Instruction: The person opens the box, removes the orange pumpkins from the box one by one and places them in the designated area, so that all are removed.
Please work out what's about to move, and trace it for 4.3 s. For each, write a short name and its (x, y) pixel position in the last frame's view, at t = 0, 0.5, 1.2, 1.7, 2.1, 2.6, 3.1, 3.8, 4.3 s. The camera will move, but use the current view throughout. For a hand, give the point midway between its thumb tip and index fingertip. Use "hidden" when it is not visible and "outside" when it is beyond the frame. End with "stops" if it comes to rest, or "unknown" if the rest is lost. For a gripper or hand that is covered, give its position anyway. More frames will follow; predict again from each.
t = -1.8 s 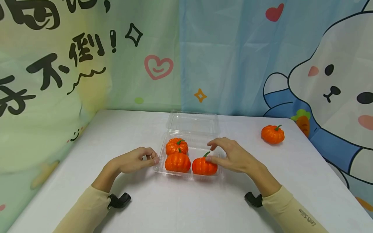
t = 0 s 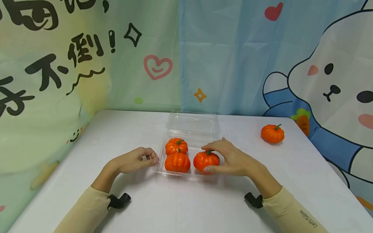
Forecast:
small orange toy pumpkin: (206, 162) (209, 152) (214, 147) (222, 144) (229, 143) (237, 142) (245, 143) (256, 144) (261, 144)
right hand: (208, 158) (211, 153) (216, 150) (223, 146) (228, 146) (236, 145) (245, 144) (255, 145) (260, 144)

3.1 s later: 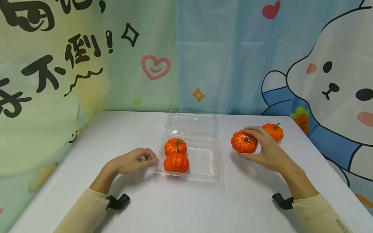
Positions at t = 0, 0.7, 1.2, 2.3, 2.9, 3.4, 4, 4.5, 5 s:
small orange toy pumpkin: (244, 142) (255, 143) (260, 143) (273, 145) (278, 145) (281, 147) (282, 149) stops
right hand: (243, 143) (254, 144) (259, 143) (272, 144) (277, 144) (280, 146) (282, 147) (281, 146) (278, 144)

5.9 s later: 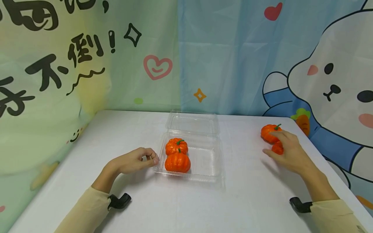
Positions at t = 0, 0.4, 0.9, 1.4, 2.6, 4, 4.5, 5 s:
right hand: (269, 143) (264, 143) (255, 141) (248, 141) (230, 140) (214, 143) (208, 145) (203, 148)

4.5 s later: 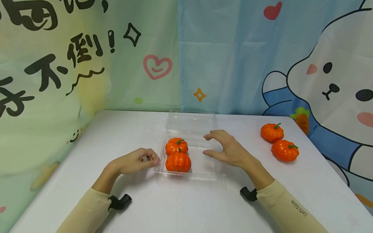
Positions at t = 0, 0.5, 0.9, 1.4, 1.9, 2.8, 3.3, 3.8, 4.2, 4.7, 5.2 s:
small orange toy pumpkin: (178, 162) (178, 162) (178, 162) (178, 162) (178, 162) (177, 163) (178, 162) (181, 162) (184, 161) (191, 154) (200, 149)
right hand: (209, 145) (203, 147) (200, 149) (195, 151) (192, 153) (187, 160) (187, 160) (190, 158) (193, 155) (198, 148) (207, 146)

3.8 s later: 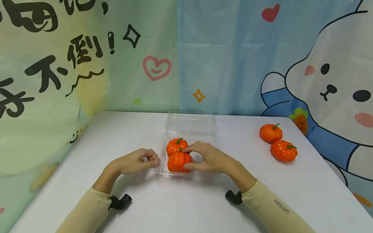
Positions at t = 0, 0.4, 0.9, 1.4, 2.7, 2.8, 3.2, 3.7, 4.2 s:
small orange toy pumpkin: (180, 162) (184, 161) (190, 154) (199, 149) (223, 145) (226, 146) (236, 147) (249, 150) (259, 153)
right hand: (189, 158) (192, 156) (198, 149) (206, 146) (228, 146) (230, 147) (240, 149) (253, 152) (262, 156)

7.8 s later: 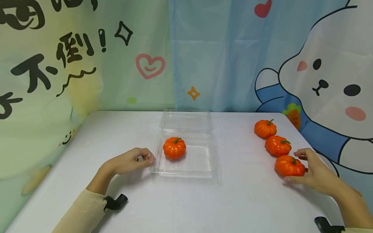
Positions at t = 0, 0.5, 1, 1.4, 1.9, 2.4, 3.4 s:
right hand: (290, 164) (286, 160) (284, 153) (276, 149) (266, 146) (249, 140) (233, 138)

